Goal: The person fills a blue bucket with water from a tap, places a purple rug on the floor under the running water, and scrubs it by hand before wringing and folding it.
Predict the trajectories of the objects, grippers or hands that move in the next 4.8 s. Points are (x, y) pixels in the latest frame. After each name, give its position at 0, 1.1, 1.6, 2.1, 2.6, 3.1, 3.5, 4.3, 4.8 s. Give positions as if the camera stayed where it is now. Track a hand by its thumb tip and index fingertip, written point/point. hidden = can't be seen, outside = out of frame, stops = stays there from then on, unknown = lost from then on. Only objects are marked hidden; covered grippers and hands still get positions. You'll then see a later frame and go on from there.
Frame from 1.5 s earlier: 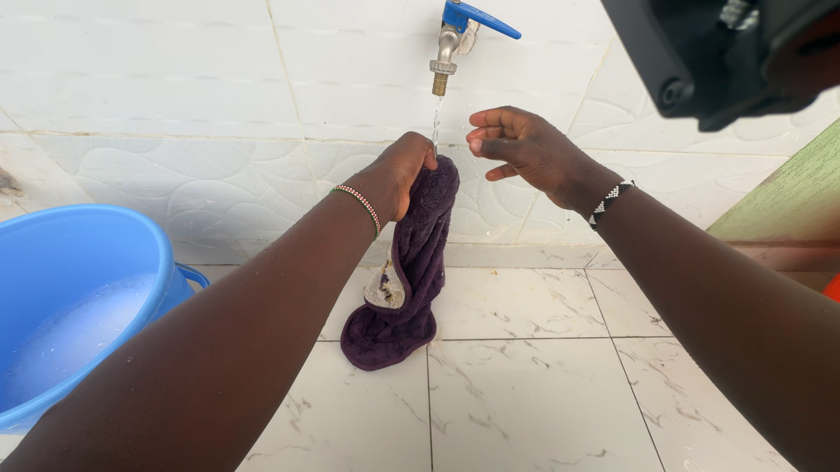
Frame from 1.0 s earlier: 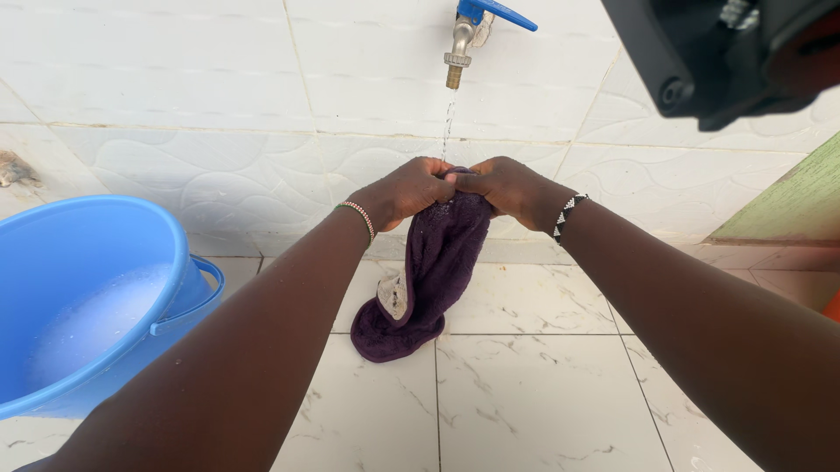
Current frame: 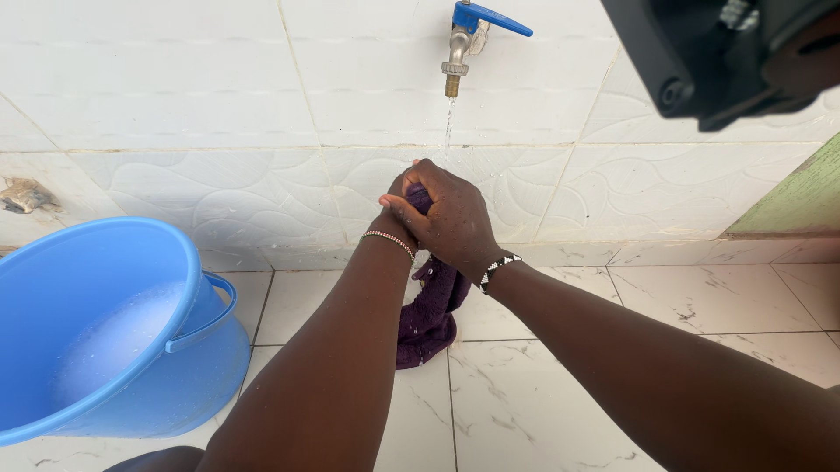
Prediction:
purple rug: (433, 286) (443, 248) (439, 265) (438, 268) (453, 276) (444, 326) (444, 328) (459, 381) (452, 363)
left hand: (425, 163)/(444, 171) (417, 246)/(412, 243) (421, 170)/(445, 181) (438, 163)/(442, 189) (382, 209)/(375, 223) (334, 317)/(357, 335) (439, 261)/(431, 281) (440, 339)/(431, 343) (397, 288)/(421, 300)
right hand: (383, 199)/(411, 194) (493, 164)/(486, 169) (415, 205)/(428, 171) (430, 177)/(447, 174) (494, 251)/(509, 251) (533, 310)/(536, 337) (446, 280)/(463, 279) (449, 328)/(456, 341) (450, 287)/(440, 312)

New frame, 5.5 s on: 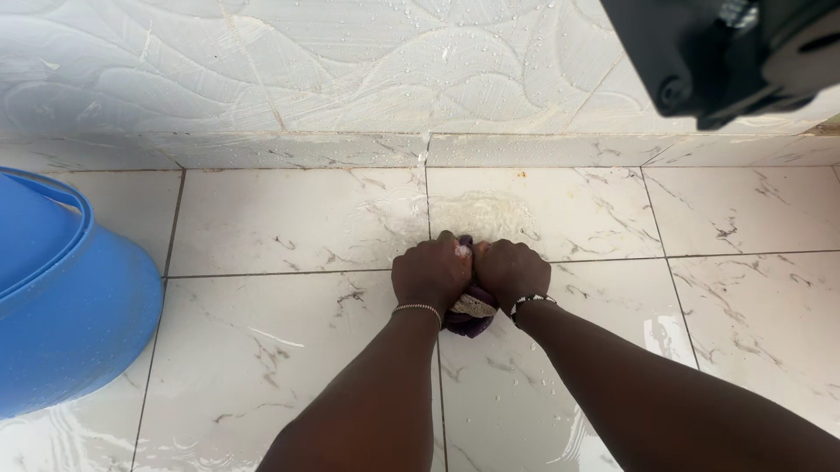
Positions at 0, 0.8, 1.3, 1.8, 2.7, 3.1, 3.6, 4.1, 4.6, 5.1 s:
purple rug: (470, 291) (484, 221) (448, 330) (433, 180) (443, 256) (440, 94) (432, 282) (443, 288) (439, 299) (430, 277)
left hand: (462, 249)/(452, 252) (352, 172)/(369, 191) (400, 280)/(373, 291) (236, 72)/(272, 103) (317, 250)/(325, 261) outside/(150, 0) (298, 372)/(303, 380) (339, 243)/(329, 226) (354, 244)/(351, 243) (297, 239)/(269, 240)
right hand: (483, 244)/(494, 275) (724, 49)/(619, 124) (483, 274)/(491, 294) (633, 107)/(598, 125) (564, 222)/(554, 239) outside (565, 314)/(572, 344) (547, 248)/(573, 231) (533, 257)/(530, 248) (520, 238)/(544, 215)

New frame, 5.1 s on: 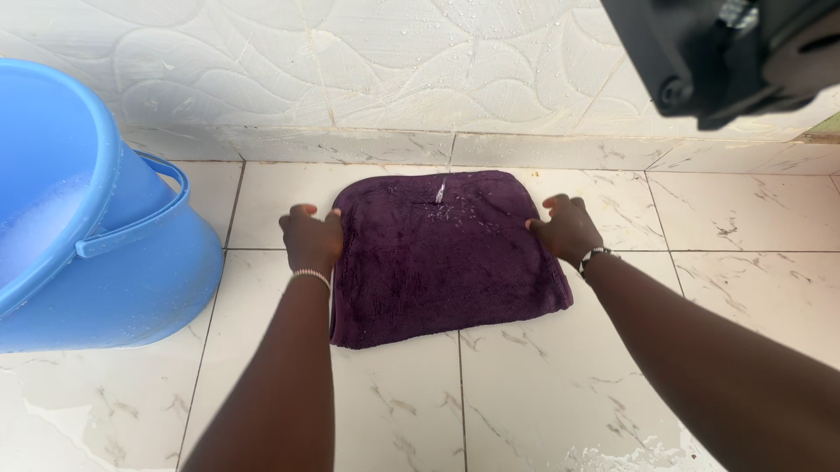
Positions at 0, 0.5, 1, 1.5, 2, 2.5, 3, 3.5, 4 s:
purple rug: (446, 257) (440, 258) (442, 252) (435, 204) (428, 223) (430, 260) (443, 264) (436, 261) (437, 257)
left hand: (336, 212)/(312, 213) (329, 323)/(321, 322) (334, 318)/(335, 308) (366, 239)/(362, 198) (333, 261)/(355, 249) (431, 269)/(410, 236) (433, 259)/(417, 248) (408, 276)/(376, 237) (404, 293)/(377, 261)
right hand: (528, 224)/(550, 206) (556, 284)/(569, 282) (560, 293)/(560, 288) (528, 232)/(527, 193) (535, 242)/(538, 241) (454, 252)/(464, 216) (454, 243)/(477, 241) (477, 269)/(502, 228) (486, 270)/(502, 237)

